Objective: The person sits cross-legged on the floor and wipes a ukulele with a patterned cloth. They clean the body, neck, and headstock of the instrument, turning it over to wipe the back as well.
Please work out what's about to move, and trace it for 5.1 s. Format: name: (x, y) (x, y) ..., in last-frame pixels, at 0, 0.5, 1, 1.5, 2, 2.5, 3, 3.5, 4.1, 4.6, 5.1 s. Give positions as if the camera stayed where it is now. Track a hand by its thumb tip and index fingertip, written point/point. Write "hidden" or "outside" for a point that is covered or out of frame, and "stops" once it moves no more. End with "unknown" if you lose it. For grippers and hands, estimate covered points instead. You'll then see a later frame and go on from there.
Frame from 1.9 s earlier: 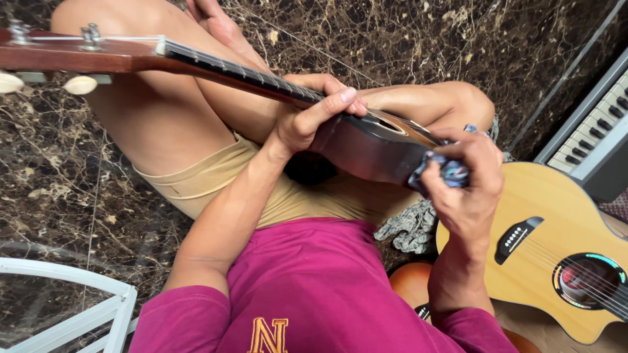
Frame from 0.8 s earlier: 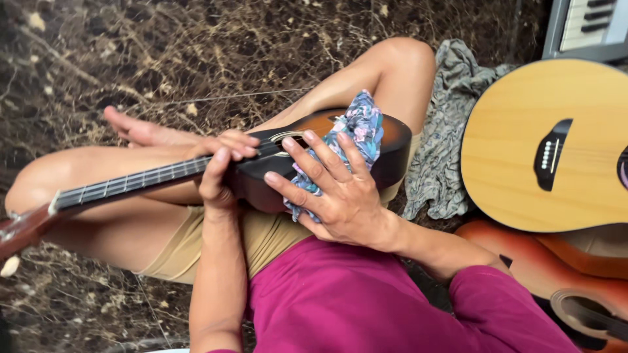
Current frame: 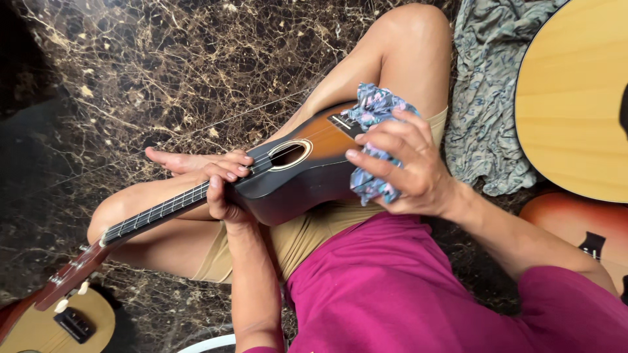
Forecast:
sunburst ukulele: (272, 176) (276, 178) (265, 179) (261, 187) (264, 171) (256, 176) (270, 180) (282, 185) (271, 193) (270, 204) (275, 205)
blue and pink floral cloth: (378, 132) (398, 127) (442, 134) (401, 156) (400, 157) (389, 142) (382, 148) (348, 155) (335, 155) (336, 161) (344, 168)
left hand: (216, 171)/(155, 153) (217, 182)/(238, 183) (200, 188)/(207, 190) (198, 206)/(208, 193) (132, 194)/(164, 217) (131, 215)/(161, 236) (151, 234)/(176, 249) (191, 245)/(210, 260) (175, 251)/(194, 266) (186, 275)/(206, 288) (199, 277)/(216, 287)
right hand: (363, 181)/(351, 153) (393, 190)/(389, 148) (469, 193)/(466, 106) (385, 171)/(386, 116) (382, 163)/(395, 110) (364, 174)/(386, 103) (363, 183)/(362, 115) (339, 196)/(332, 124) (333, 200)/(327, 162) (336, 199)/(334, 183) (338, 183)/(333, 179)

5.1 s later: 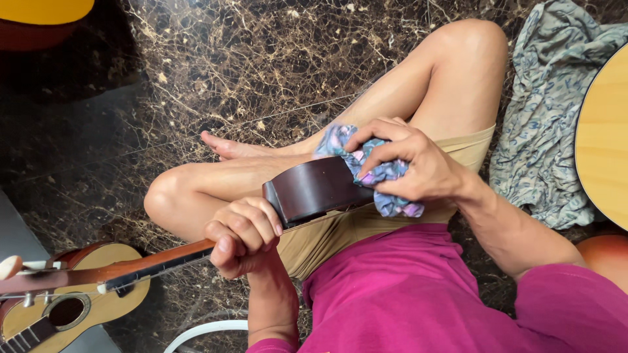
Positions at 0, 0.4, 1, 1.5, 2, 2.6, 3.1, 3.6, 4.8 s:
blue and pink floral cloth: (373, 167) (372, 168) (370, 164) (385, 159) (391, 158) (384, 168) (389, 168) (380, 169) (355, 169)
left hand: (226, 243)/(239, 257) (227, 238)/(240, 253) (225, 236)/(238, 254) (226, 234)/(239, 253) (244, 244)/(254, 261) (239, 244)/(249, 262) (229, 234)/(243, 251) (231, 238)/(244, 255) (203, 230)/(221, 248)
right hand: (365, 181)/(361, 175) (363, 171)/(357, 167) (357, 164)/(351, 158) (371, 160)/(370, 156) (379, 172)/(372, 163) (365, 168)/(364, 158) (362, 168)/(364, 166) (351, 157)/(355, 158) (334, 179)/(345, 181)

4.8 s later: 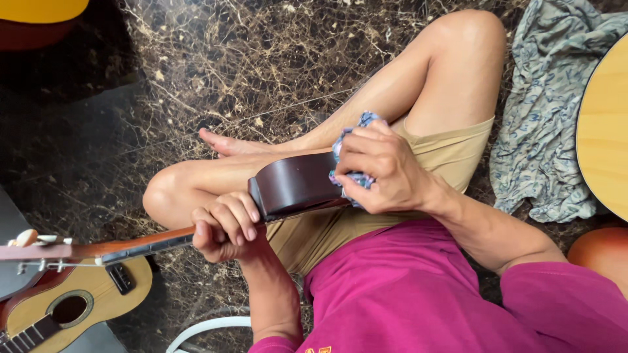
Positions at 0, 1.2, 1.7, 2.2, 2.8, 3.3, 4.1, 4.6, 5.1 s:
sunburst ukulele: (290, 186) (272, 205) (258, 209) (276, 209) (285, 210) stops
blue and pink floral cloth: (353, 162) (318, 195) (318, 187) (315, 205) (314, 180) (320, 204) (316, 204) (313, 183) (321, 205)
left hand: (202, 225)/(220, 243) (204, 229)/(217, 239) (205, 262)/(162, 261) (286, 208)/(273, 184) (309, 224)/(286, 185) stops
right hand: (332, 172)/(343, 174) (300, 189)/(310, 187) (293, 205)/(303, 205) (291, 193)/(302, 192) (299, 215)/(313, 212) (299, 210)/(312, 205) (292, 211)/(310, 206) (296, 220)/(312, 217) (295, 207)/(312, 203)

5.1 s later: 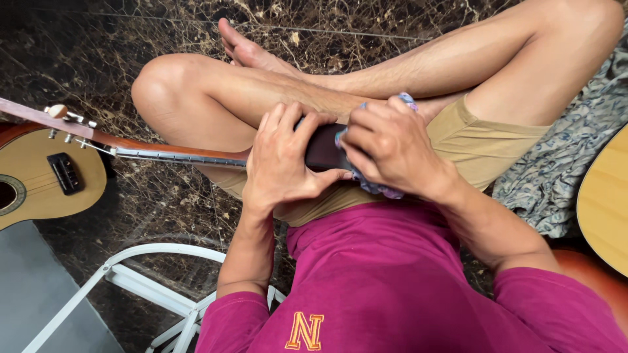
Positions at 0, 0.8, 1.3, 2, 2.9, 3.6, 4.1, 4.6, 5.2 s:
sunburst ukulele: (320, 149) (320, 149) (319, 148) (320, 148) (321, 147) (320, 147) (294, 140) (302, 140) (303, 141)
blue and pink floral cloth: (368, 157) (371, 155) (366, 159) (366, 153) (369, 155) (367, 155) (340, 156) (332, 156) (335, 159)
left hand: (344, 173)/(333, 122) (342, 172)/(331, 121) (346, 171)/(331, 122) (346, 173)/(329, 121) (347, 172)/(330, 120) (347, 175)/(333, 117) (315, 168)/(285, 108) stops
right hand: (338, 150)/(356, 151) (339, 153)/(347, 151) (339, 145)/(351, 144) (344, 141)/(353, 141) (344, 136)/(354, 137) (336, 155)/(344, 156) (310, 141)/(310, 138) (308, 137)/(308, 134) (315, 132)/(315, 131)

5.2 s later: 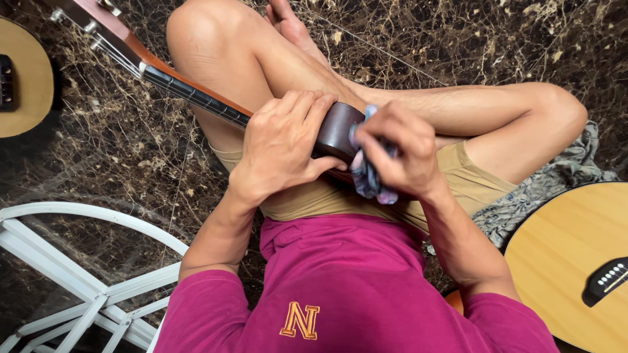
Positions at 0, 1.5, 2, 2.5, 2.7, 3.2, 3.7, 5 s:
sunburst ukulele: (336, 132) (318, 136) (292, 137) (310, 138) (316, 140) (322, 132) (324, 128) (288, 125)
blue and pink floral cloth: (371, 159) (360, 102) (334, 85) (335, 111) (345, 115) (350, 117) (347, 110) (340, 123)
left hand: (338, 166)/(334, 98) (335, 159)/(334, 92) (327, 120)/(324, 105) (310, 136)/(320, 108) (311, 131)/(322, 104) (310, 133)/(324, 107) (310, 134)/(323, 106) (271, 110)/(265, 101)
right hand: (360, 127)/(360, 126) (341, 158)/(332, 117) (300, 155)/(313, 138) (303, 145)/(325, 142) (299, 138)/(331, 134) (302, 132)/(321, 127) (303, 136)/(321, 126) (297, 135)/(312, 114)

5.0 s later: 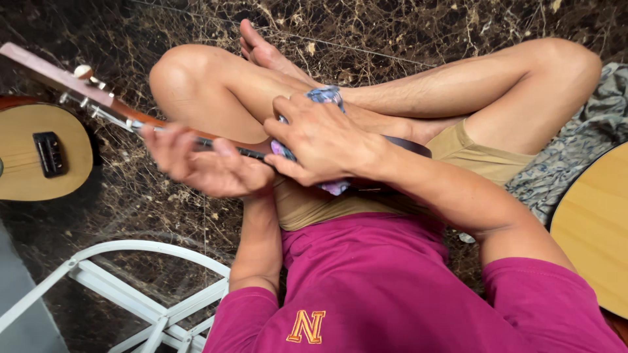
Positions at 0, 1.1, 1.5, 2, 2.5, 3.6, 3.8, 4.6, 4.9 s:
sunburst ukulele: (260, 150) (311, 146) (311, 139) (312, 126) (313, 126) (323, 124) (323, 122) (350, 98) (352, 93)
blue and pink floral cloth: (309, 137) (421, 168) (428, 158) (424, 113) (462, 132) (389, 132) (384, 134) (389, 131) (392, 127)
left hand: (226, 145)/(217, 139) (209, 125)/(189, 109) (204, 121)/(204, 108) (207, 68)/(229, 97) (210, 65)/(231, 93) (245, 30)/(261, 70) (242, 29)/(263, 70) (341, 68)/(282, 21) (344, 114)/(344, 111)
right hand: (269, 157)/(281, 134) (395, 191)/(403, 134) (399, 169)/(414, 117) (436, 99)/(449, 92) (479, 124)/(475, 112) (376, 129)/(374, 114) (365, 129)/(376, 120) (371, 110)/(377, 110) (386, 118)/(374, 113)

